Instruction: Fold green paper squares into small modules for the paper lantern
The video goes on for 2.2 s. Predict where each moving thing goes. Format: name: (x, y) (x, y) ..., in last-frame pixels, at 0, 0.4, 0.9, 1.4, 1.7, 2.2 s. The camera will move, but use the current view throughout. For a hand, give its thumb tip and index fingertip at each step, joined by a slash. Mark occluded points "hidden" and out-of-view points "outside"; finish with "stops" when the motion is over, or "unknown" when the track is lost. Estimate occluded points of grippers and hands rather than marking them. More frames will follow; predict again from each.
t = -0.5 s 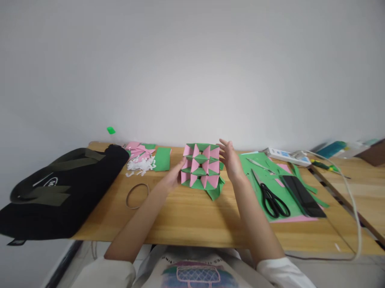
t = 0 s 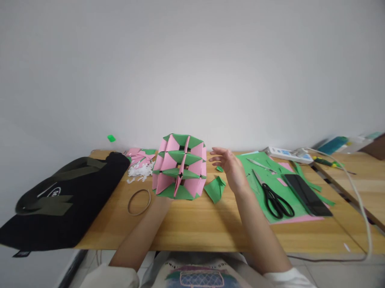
pink and green paper lantern: (194, 162) (190, 157) (185, 152) stops
right hand: (226, 148)/(212, 149) (215, 150)/(205, 151) (195, 149)/(193, 147) (194, 152)/(193, 150) (204, 156)/(203, 154) (219, 179)/(220, 177)

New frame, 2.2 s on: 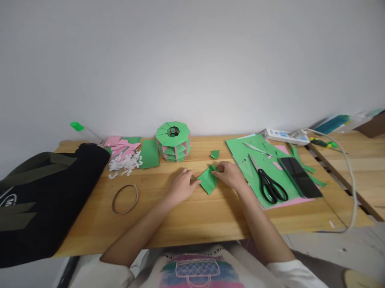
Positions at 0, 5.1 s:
creased green paper piece: (208, 179) (222, 223)
right hand: (214, 167)/(214, 165) (327, 214)/(290, 230)

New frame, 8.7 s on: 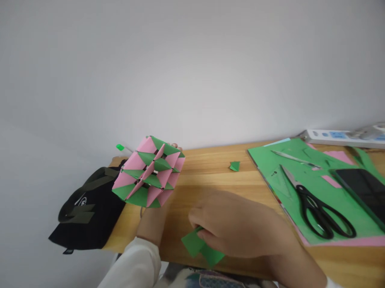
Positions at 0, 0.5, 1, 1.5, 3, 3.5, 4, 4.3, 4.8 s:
pink and green paper lantern: hidden hidden (178, 161) (184, 152) (176, 148) stops
creased green paper piece: (202, 247) (203, 246) (206, 249) (207, 248) (208, 138) (198, 145) (198, 148) (198, 153) (199, 154)
right hand: (204, 229)/(209, 236) (204, 228)/(208, 237) (202, 230)/(208, 236) (206, 229)/(210, 235) (225, 135)/(230, 139) (209, 148)/(211, 149) (207, 150)/(210, 154) (210, 154)/(197, 141) (209, 158)/(197, 155)

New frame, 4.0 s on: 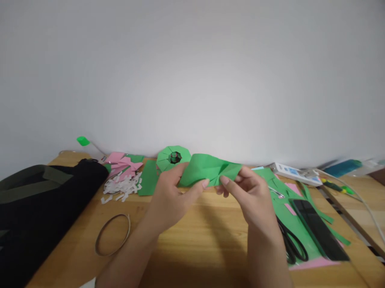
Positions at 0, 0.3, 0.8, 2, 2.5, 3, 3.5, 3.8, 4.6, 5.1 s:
creased green paper piece: (209, 171) (211, 177) (219, 181) (224, 185) (220, 190) (219, 193) (217, 196) (218, 195) (218, 195) (221, 198)
left hand: (204, 179)/(203, 182) (195, 180)/(209, 168) (194, 190)/(216, 172) (207, 171)/(205, 173) (215, 178)/(215, 178) (211, 179)/(213, 182) (213, 182)/(216, 186) (214, 181)/(216, 187) (214, 181)/(218, 187) (218, 192)/(224, 183)
right hand: (219, 175)/(221, 179) (224, 181)/(222, 168) (227, 188)/(220, 185) (272, 192)/(276, 163) (231, 184)/(227, 182) (238, 191)/(236, 194) (238, 197)/(232, 200) (239, 196)/(233, 198) (235, 196)/(223, 190) (238, 199)/(225, 189)

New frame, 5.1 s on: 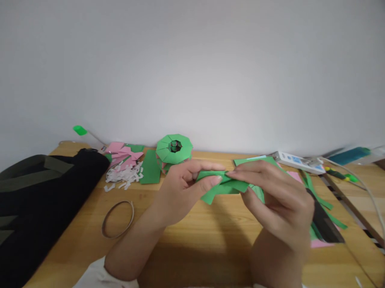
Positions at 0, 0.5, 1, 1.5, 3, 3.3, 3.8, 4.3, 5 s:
left hand: (220, 179)/(227, 170) (221, 175)/(223, 179) (220, 171)/(222, 182) (218, 171)/(220, 186) (215, 174)/(217, 173) (216, 171)/(220, 173) (212, 169)/(219, 178) (214, 172)/(223, 181) (218, 177)/(222, 185)
right hand: (241, 186)/(228, 176) (241, 189)/(227, 185) (243, 190)/(228, 188) (227, 178)/(228, 178) (236, 171)/(239, 179) (230, 178)/(233, 185) (228, 177)/(229, 182) (230, 184)/(230, 185) (226, 181)/(226, 183)

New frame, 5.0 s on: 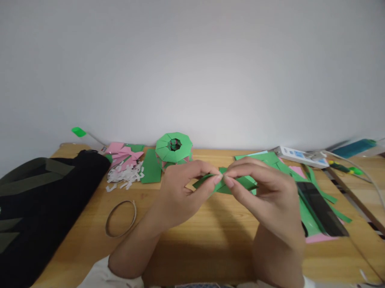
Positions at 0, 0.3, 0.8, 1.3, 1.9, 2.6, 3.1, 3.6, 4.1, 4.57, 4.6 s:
creased green paper piece: (222, 182) (222, 182) (215, 177) (210, 208) (202, 211) (203, 207) (203, 207) (207, 207) (205, 207) (210, 212) (210, 212)
thin roll of tape: (122, 218) (122, 218) (122, 218) (122, 218) (122, 218) (122, 218) (122, 218) (122, 218) (122, 218) (128, 213) (129, 212)
left hand: (217, 175)/(221, 183) (213, 171)/(215, 179) (207, 162)/(211, 169) (210, 203)/(207, 195) (196, 202)/(197, 198) (202, 230)/(203, 199) (198, 213)/(202, 207) (203, 240)/(208, 209) (210, 234)/(211, 209) (134, 214)/(133, 215) (134, 215)/(134, 216)
right hand: (226, 179)/(226, 181) (228, 177)/(226, 178) (225, 170)/(221, 175) (214, 208)/(214, 211) (205, 216)/(206, 214) (201, 246)/(204, 211) (203, 246)/(204, 211) (202, 246)/(204, 212) (206, 232)/(204, 211) (180, 223)/(178, 219) (172, 224)/(170, 221)

